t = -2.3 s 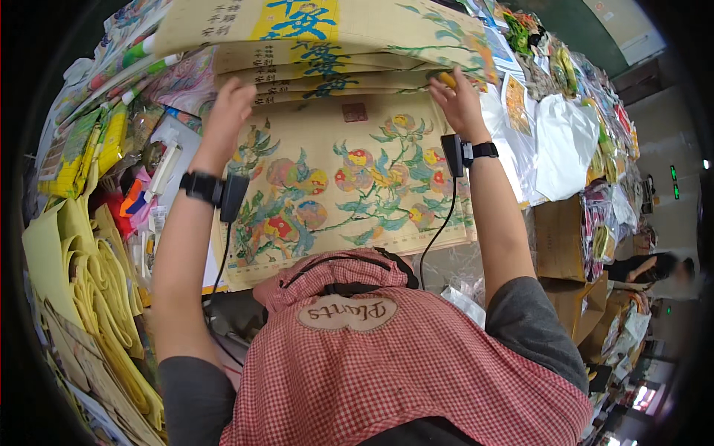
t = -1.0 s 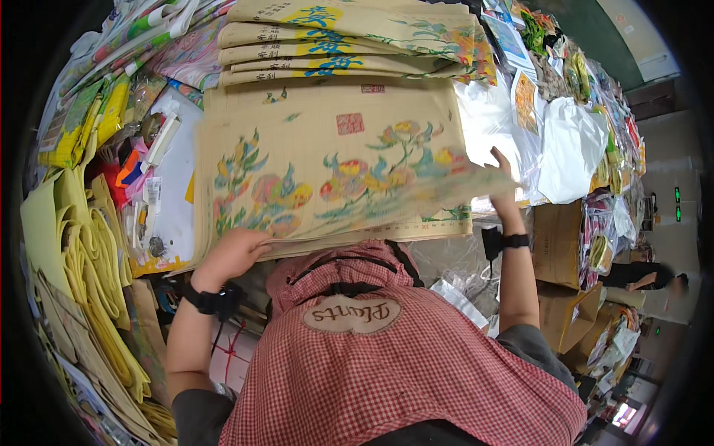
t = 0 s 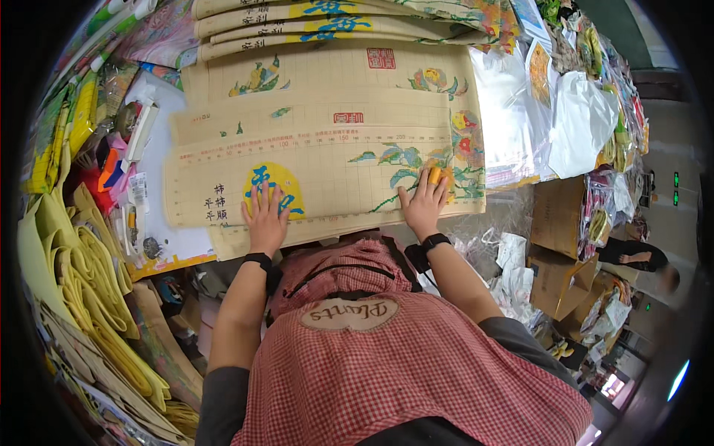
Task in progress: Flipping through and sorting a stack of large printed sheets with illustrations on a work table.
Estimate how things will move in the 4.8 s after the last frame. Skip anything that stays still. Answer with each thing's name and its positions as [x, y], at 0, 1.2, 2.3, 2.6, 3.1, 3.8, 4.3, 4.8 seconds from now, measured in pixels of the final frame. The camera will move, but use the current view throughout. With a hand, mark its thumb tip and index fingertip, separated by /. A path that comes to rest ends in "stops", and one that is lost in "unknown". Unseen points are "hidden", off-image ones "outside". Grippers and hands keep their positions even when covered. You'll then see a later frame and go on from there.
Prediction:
tan printed sheet with fruit illustration: [318, 167] [304, 145] outside stops
tan printed sheet with fruit illustration: [335, 69] [335, 69] [335, 69] [340, 134] [359, 138] [307, 170] [307, 173] [316, 172]
left hand: [286, 211]/[275, 187] [268, 216]/[256, 200] [268, 220]/[273, 189] [270, 223]/[279, 198] [274, 221]/[279, 211] [285, 209]/[278, 183] [294, 204]/[283, 179] [197, 234]/[201, 234]
right hand: [402, 190]/[427, 171] [387, 198]/[359, 176] [457, 166]/[472, 153] [463, 187]/[472, 182] [522, 133]/[512, 119] [433, 162]/[440, 167] [423, 173]/[440, 157] [387, 206]/[391, 199]

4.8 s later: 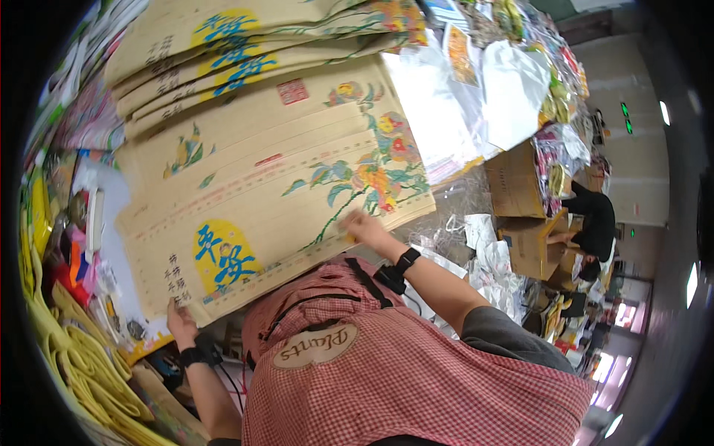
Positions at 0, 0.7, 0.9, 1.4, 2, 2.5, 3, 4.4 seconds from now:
tan printed sheet with fruit illustration: [268, 212] [261, 198] [254, 177] outside [254, 46] hidden hidden hidden
tan printed sheet with fruit illustration: [251, 120] [251, 120] [251, 120] [251, 120] [283, 176] [307, 176] [270, 208] [275, 201]
left hand: [172, 298]/[177, 297] [226, 266]/[224, 240] [214, 259]/[210, 232] [133, 87]/[120, 96] [268, 287]/[259, 248] [256, 285]/[257, 273] [196, 240]/[190, 220] [220, 261]/[223, 253]
right hand: [342, 231]/[345, 222] [340, 218]/[311, 205] [346, 210]/[319, 189] [398, 4]/[392, 2] [421, 187]/[436, 175] [470, 156]/[459, 146] [402, 201]/[400, 204] [345, 209]/[349, 198]

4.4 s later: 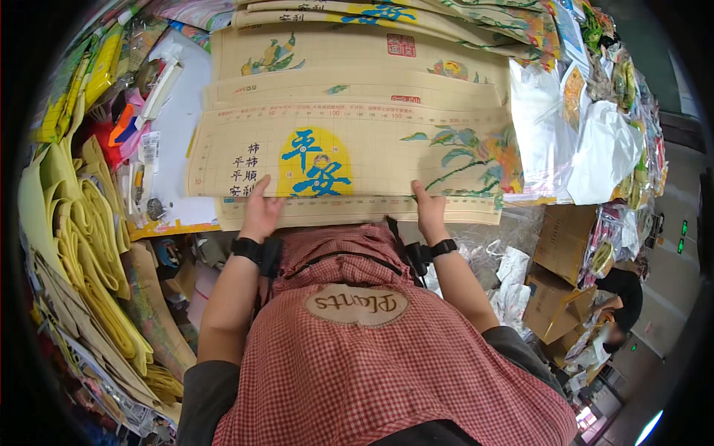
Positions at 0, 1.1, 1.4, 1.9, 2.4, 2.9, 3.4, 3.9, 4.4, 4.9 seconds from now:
tan printed sheet with fruit illustration: [351, 145] outside outside stops
tan printed sheet with fruit illustration: [357, 58] [357, 58] [357, 58] [361, 127] [359, 120] [339, 150] [330, 148] stops
left hand: [273, 179]/[278, 173] outside [300, 177]/[298, 151] [330, 216]/[331, 179] [322, 201]/[325, 194] [277, 210]/[286, 192] [297, 188]/[289, 160] [299, 177]/[287, 154] [256, 178]/[227, 165] [257, 175]/[261, 169]
right hand: [416, 182]/[423, 174] [539, 11]/outside [480, 133]/[494, 129] [491, 187]/[499, 191] [561, 179]/[551, 167] [471, 207]/[471, 195] [458, 181]/[462, 182] [463, 172]/[475, 168] [417, 172]/[437, 152] [403, 201]/[396, 215]

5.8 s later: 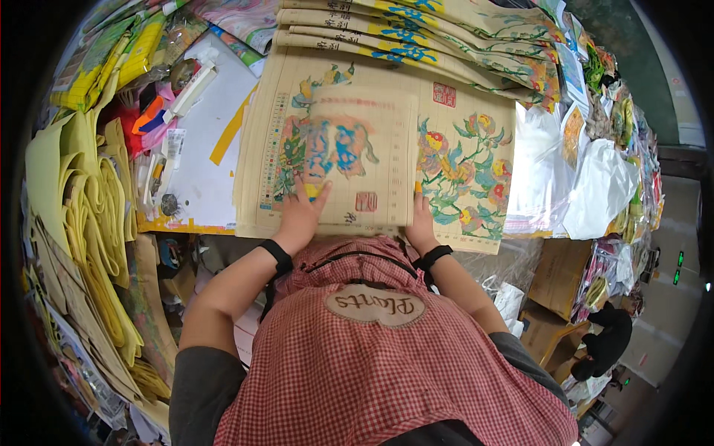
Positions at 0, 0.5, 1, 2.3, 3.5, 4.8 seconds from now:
tan printed sheet with fruit illustration: [357, 162] [394, 85] outside stops
tan printed sheet with fruit illustration: [452, 162] [452, 162] [452, 162] [384, 186] [365, 170] [383, 154]
left hand: [306, 205]/[321, 179] [306, 116]/[294, 77] [309, 148]/[306, 119] [291, 232]/[300, 226] [298, 186]/[283, 163] [322, 193]/[350, 174]
right hand: [408, 212]/[400, 192] [478, 163]/[484, 135] [483, 156]/[491, 148] [503, 221]/[519, 205] [435, 231]/[455, 219] [417, 222]/[410, 207]

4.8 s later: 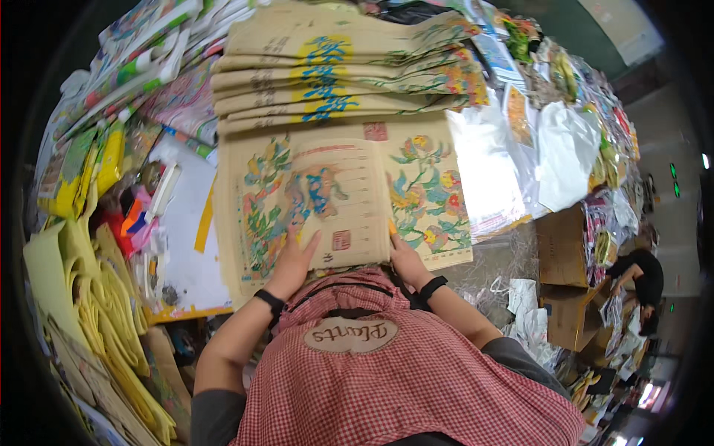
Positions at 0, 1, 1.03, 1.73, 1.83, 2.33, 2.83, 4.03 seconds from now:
tan printed sheet with fruit illustration: [340, 204] [335, 51] [335, 51] hidden hidden hidden hidden hidden
tan printed sheet with fruit illustration: [424, 195] [424, 195] [424, 195] [345, 209] [343, 209] [348, 208] [333, 217] [328, 230]
left hand: [297, 255]/[315, 232] [264, 255]/[263, 234] [268, 278]/[266, 257] [319, 285]/[329, 266] [318, 283]/[328, 264] [297, 278]/[302, 275] [293, 245]/[288, 215] [318, 267]/[310, 244]
right hand: [393, 255]/[382, 243] [433, 165]/[441, 152] [437, 184]/[444, 174] [459, 243]/[471, 234] [458, 243]/[470, 229] [489, 206]/[507, 185] [454, 223]/[453, 225] [396, 247]/[410, 224]

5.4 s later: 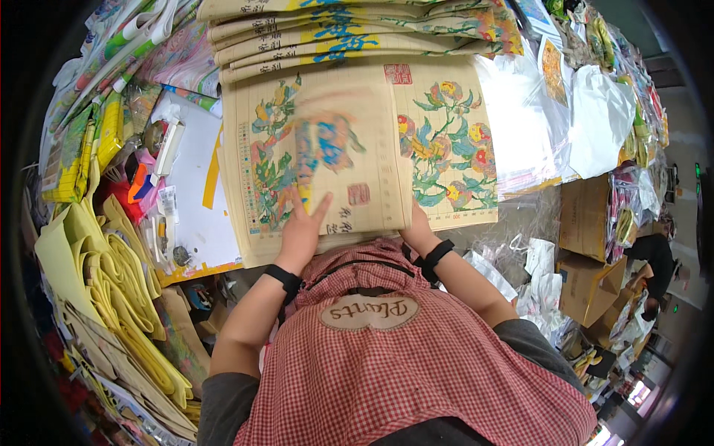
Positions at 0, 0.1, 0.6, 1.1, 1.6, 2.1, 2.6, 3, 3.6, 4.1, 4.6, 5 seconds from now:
tan printed sheet with fruit illustration: [351, 156] [349, 159] [340, 11] outside stops
tan printed sheet with fruit illustration: [441, 145] [441, 145] [441, 145] [441, 145] [362, 154] [348, 172] [351, 170] [351, 159] [352, 170] [357, 162] [357, 153] [362, 128]
left hand: [303, 220]/[321, 190] [307, 221]/[328, 190] [249, 53]/[239, 33] [294, 237]/[298, 207] [326, 235]/[333, 213] [298, 246]/[302, 240] [286, 193]/[287, 175] [325, 198]/[316, 172] [250, 208]/[226, 202] [312, 198]/[314, 193] [311, 215]/[324, 188] [291, 189]/[278, 158]
right hand: [396, 214]/[388, 196] [397, 212]/[391, 198] [481, 69]/[487, 39] [475, 180]/[484, 178] [530, 134]/[515, 123] [498, 198]/[496, 183] [478, 185]/[476, 184] [480, 183]/[480, 186] [444, 189]/[462, 173] [427, 190]/[421, 187] [422, 208]/[406, 185] [444, 182]/[439, 148]

